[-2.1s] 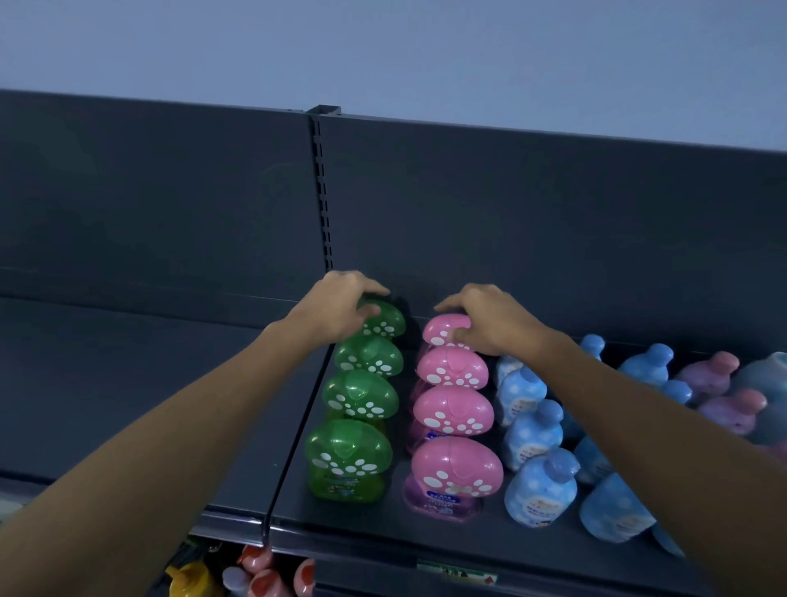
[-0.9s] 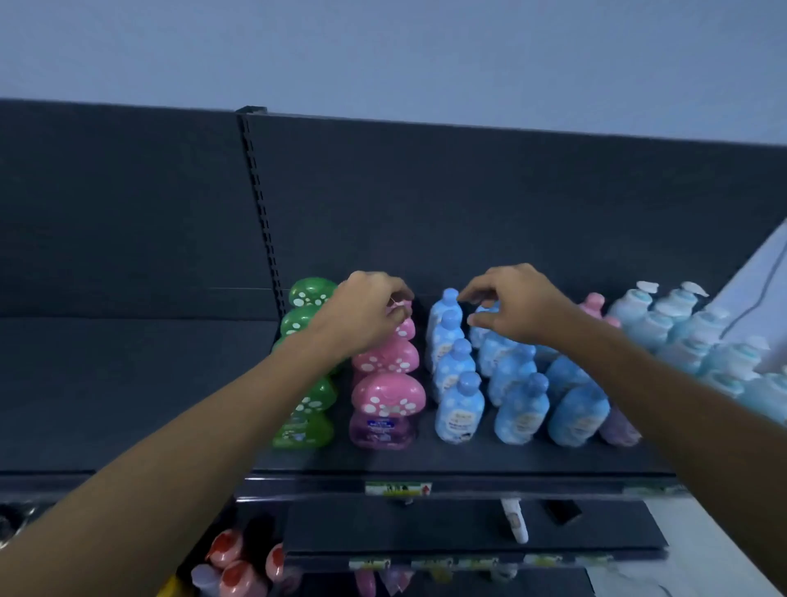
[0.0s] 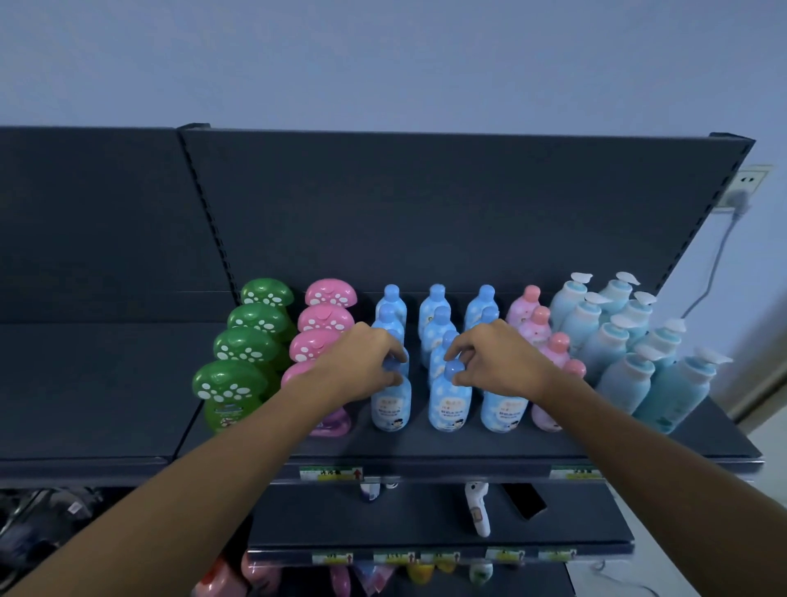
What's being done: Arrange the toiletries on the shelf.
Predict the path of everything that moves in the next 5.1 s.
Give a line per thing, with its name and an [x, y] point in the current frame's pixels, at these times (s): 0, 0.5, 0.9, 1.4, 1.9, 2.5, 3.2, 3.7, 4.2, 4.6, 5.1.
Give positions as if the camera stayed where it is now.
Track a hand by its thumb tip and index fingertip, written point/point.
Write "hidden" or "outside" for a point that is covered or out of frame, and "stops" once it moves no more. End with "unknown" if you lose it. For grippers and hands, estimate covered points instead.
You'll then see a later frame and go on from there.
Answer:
blue baby lotion bottle: [503, 410] [503, 410] [503, 410] [503, 410] [503, 410] [503, 410] [503, 410] [503, 410] [504, 404] [508, 401] [513, 394]
left hand: [398, 372]/[404, 351] [401, 342]/[394, 331] [401, 341]/[398, 321] [397, 338]/[395, 327] [398, 300]/[389, 294] [397, 314]/[397, 301] [393, 307]/[389, 297] [498, 340]/[492, 328] [522, 377]/[520, 355] [529, 361]/[516, 348] [500, 312]/[495, 305]
right hand: [458, 376]/[448, 363] [445, 349]/[445, 335] [449, 347]/[440, 332] [446, 347]/[438, 333] [434, 310]/[435, 295] [441, 320]/[433, 309] [441, 314]/[440, 292] [546, 347]/[537, 335] [574, 376]/[557, 361] [571, 374]/[555, 358] [555, 317]/[565, 319]

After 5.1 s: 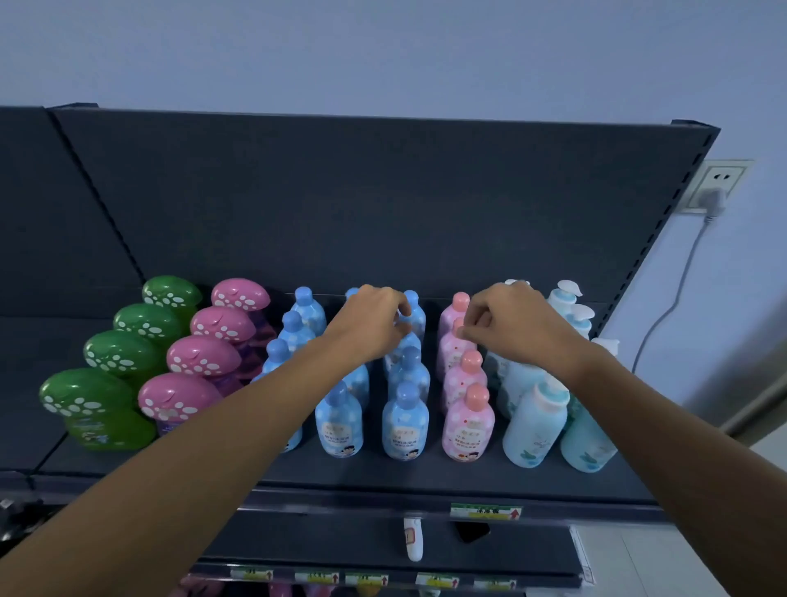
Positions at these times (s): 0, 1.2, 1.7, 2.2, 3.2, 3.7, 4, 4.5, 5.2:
pale teal pump bottle: [590, 442] [590, 442] [590, 442] [590, 442] [590, 442] [607, 431] [600, 429] stops
pale teal pump bottle: [520, 364] [520, 364] [520, 364] [520, 364] [520, 364] [529, 364] [534, 364] [543, 365] [535, 366]
left hand: [407, 321]/[406, 313] [418, 290]/[411, 290] [411, 301]/[415, 292] [412, 299]/[403, 282] [523, 354]/[518, 336] [569, 402]/[562, 375] [570, 400]/[563, 368] [549, 354]/[549, 321] [550, 345]/[549, 330]
right hand: [462, 331]/[474, 334] [452, 298]/[457, 292] [456, 303]/[450, 296] [454, 290]/[460, 276] [575, 349]/[575, 331] [615, 402]/[608, 376] [610, 403]/[607, 378] [602, 357]/[594, 335] [593, 358]/[593, 344]

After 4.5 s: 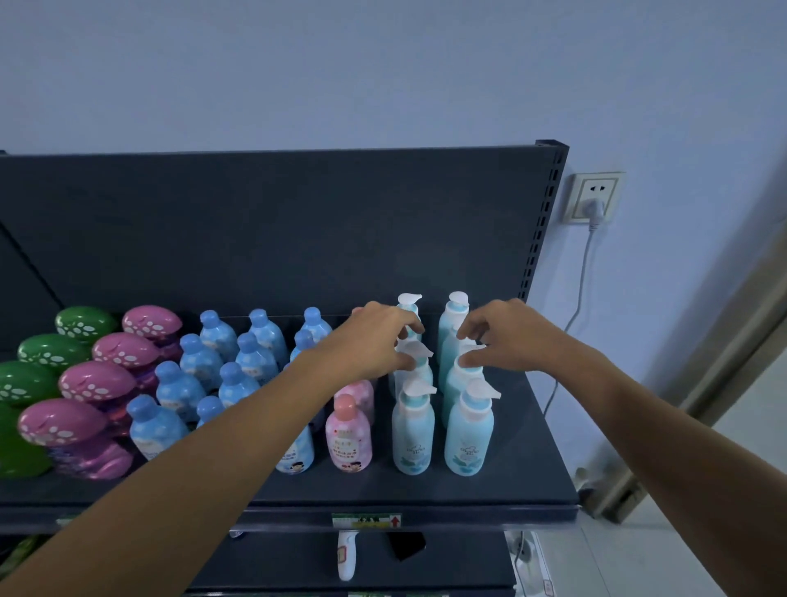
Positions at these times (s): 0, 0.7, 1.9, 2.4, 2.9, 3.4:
left hand: [415, 362]/[420, 331] [420, 354]/[425, 340] [410, 338]/[419, 316] [410, 337]/[418, 312] [396, 315]/[407, 287] [403, 309]/[411, 294]
right hand: [460, 362]/[460, 342] [460, 364]/[463, 351] [461, 335]/[455, 317] [454, 337]/[454, 312] [447, 307]/[456, 291] [452, 305]/[453, 298]

